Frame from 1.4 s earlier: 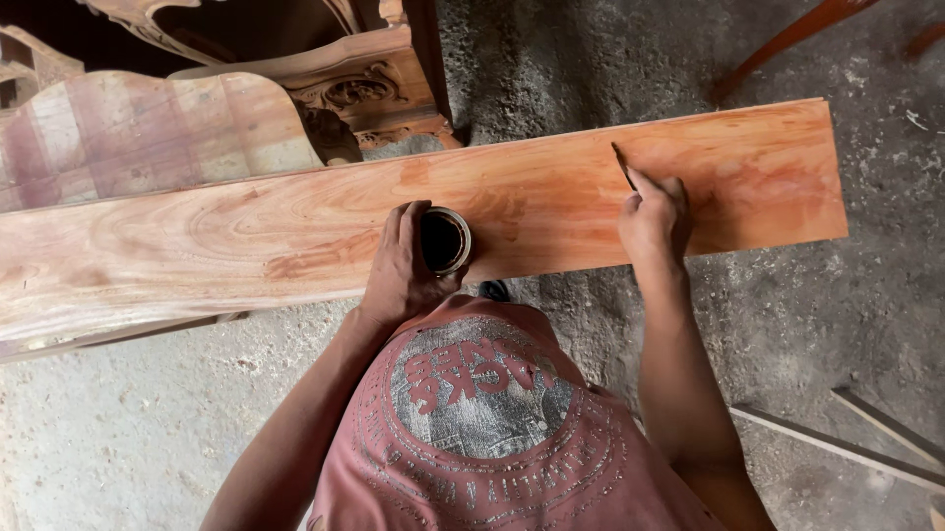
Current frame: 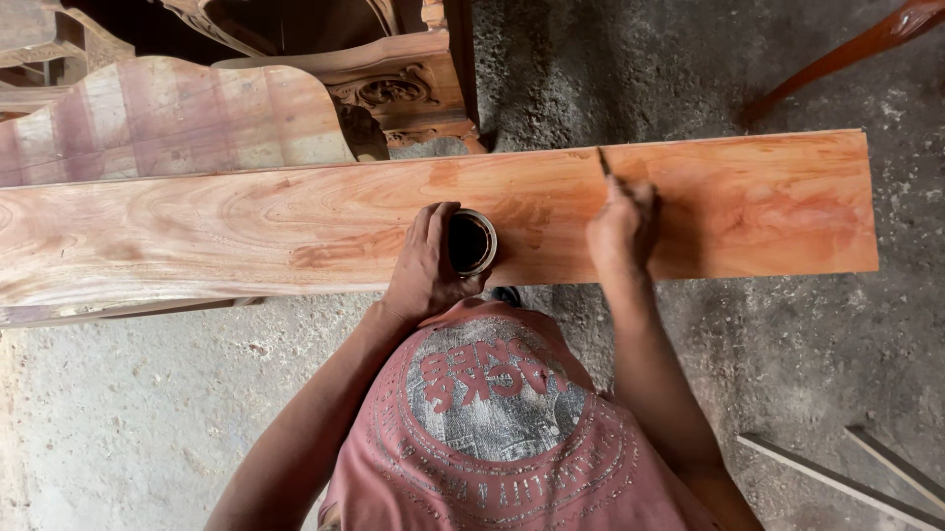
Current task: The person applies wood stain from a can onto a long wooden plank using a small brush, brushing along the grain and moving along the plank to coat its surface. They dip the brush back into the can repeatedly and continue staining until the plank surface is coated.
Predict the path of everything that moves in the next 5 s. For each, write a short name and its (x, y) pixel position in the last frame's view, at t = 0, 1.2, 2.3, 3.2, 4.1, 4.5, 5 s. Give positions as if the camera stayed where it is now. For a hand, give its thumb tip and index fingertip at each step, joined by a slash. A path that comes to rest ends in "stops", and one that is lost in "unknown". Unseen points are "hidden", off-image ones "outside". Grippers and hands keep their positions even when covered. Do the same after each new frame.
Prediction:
small flat stain brush with dark handle: (608, 174) (656, 207) (635, 209) (622, 231) (675, 210) (691, 207) (607, 270)
right hand: (611, 190)/(612, 177) (661, 239)/(657, 210) (641, 237)/(638, 221) (636, 253)/(622, 229) (680, 233)/(678, 222) (695, 236)/(693, 215) (628, 294)/(623, 267)

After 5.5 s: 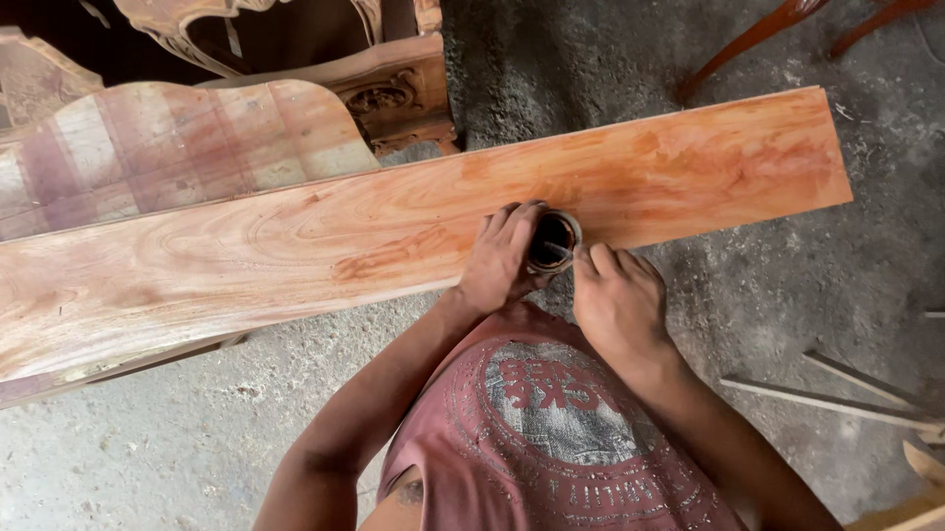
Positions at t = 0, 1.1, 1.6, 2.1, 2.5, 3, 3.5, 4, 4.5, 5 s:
small open can of wood stain: (551, 240) (599, 219) (578, 215) (587, 214) (591, 214) stops
small flat stain brush with dark handle: (567, 252) (675, 251) (702, 179) (702, 174) (694, 173) (715, 163) (677, 172) (701, 171) (683, 215) (702, 205)
left hand: (540, 283)/(538, 206) (608, 257)/(586, 179) (598, 242)/(564, 175) (611, 227)/(581, 178) (614, 224)/(586, 179) stops
right hand: (583, 273)/(581, 250) (699, 267)/(699, 257) (715, 201)/(712, 183) (721, 202)/(714, 181) (713, 200)/(708, 182) (727, 187)/(721, 169) (698, 192)/(689, 177) (707, 200)/(698, 183) (701, 229)/(696, 211) (712, 234)/(707, 212)

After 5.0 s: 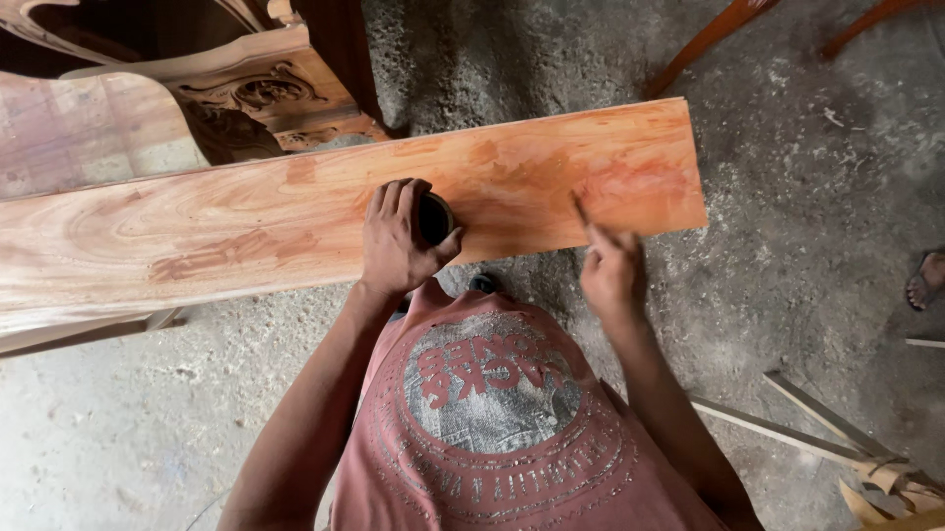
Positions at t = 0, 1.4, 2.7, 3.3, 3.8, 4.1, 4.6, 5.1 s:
small flat stain brush with dark handle: (585, 218) (581, 259) (564, 175) (634, 200) (652, 206) (618, 217) (630, 209) (655, 210)
right hand: (593, 250)/(590, 226) (602, 286)/(597, 263) (574, 196)/(569, 206) (629, 227)/(629, 210) (644, 234)/(640, 216) (624, 243)/(625, 221) (641, 234)/(640, 221) (649, 236)/(646, 216)

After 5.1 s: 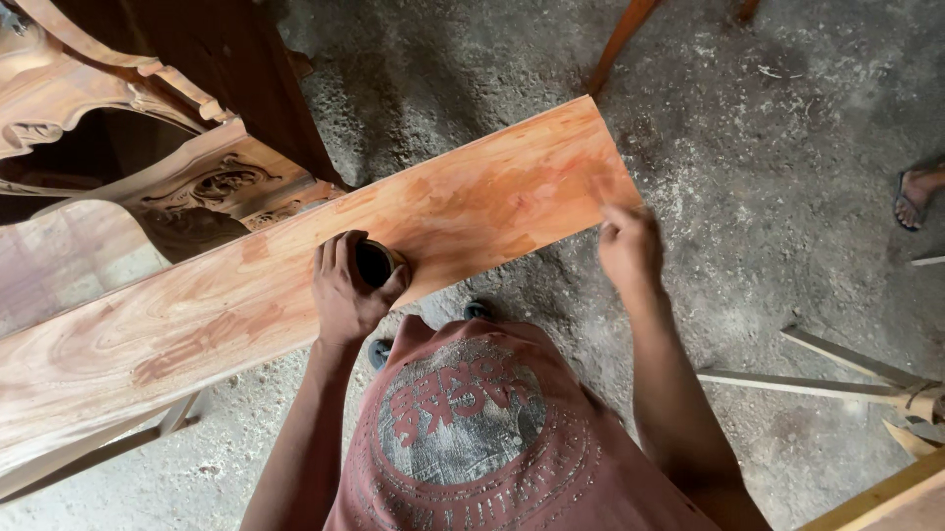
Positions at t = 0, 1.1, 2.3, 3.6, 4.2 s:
small open can of wood stain: (375, 265) (356, 322) (211, 528) outside outside
small flat stain brush with dark handle: (604, 201) (558, 178) (344, 353) (220, 317) (206, 388)
left hand: (405, 268)/(362, 233) (381, 338)/(311, 300) (237, 523)/outside outside outside
right hand: (605, 226)/(597, 208) (564, 186)/(555, 175) (366, 360)/(353, 348) (232, 331)/(222, 315) (224, 416)/(224, 395)

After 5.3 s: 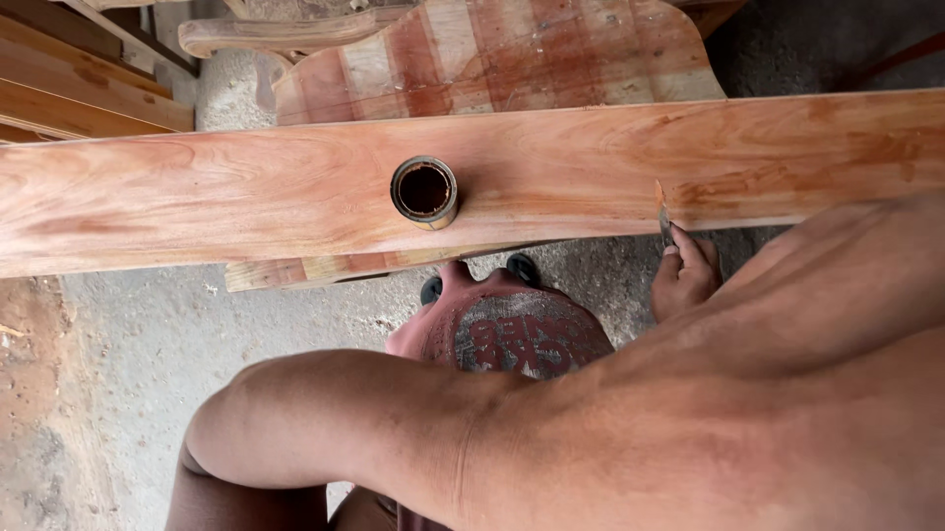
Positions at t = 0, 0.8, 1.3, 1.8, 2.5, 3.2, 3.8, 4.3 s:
small open can of wood stain: (425, 193) (426, 192) (430, 191) (434, 190) (417, 270) (290, 385) (162, 390) (96, 317)
small flat stain brush with dark handle: (666, 229) (671, 145) (651, 148) (589, 196) (534, 211) (306, 367) (294, 284) (381, 250)
right hand: (672, 251)/(673, 231) (677, 169)/(670, 153) (648, 166)/(644, 149) (604, 206)/(602, 195) (554, 214)/(535, 200) (321, 369)/(303, 355) (320, 285)/(310, 274) (393, 270)/(393, 248)

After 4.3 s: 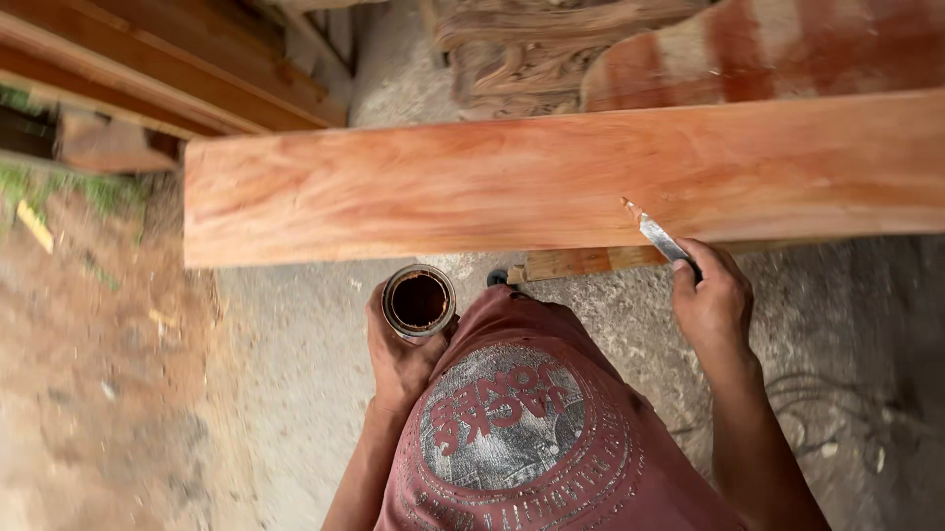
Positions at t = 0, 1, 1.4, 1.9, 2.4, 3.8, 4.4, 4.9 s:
small open can of wood stain: (419, 301) (532, 192) (555, 191) (554, 192) (554, 189) (560, 197) stops
small flat stain brush with dark handle: (664, 242) (674, 270) (679, 236) (673, 241) (675, 229) (697, 194) (685, 169) (680, 239)
left hand: (451, 325)/(398, 277) (533, 228)/(529, 166) (557, 228)/(550, 162) stops
right hand: (681, 263)/(683, 240) (675, 295)/(682, 277) (681, 267)/(689, 240) (663, 271)/(670, 250) (668, 255)/(673, 232) (706, 211)/(715, 190) (697, 179)/(711, 170) (673, 250)/(672, 249)

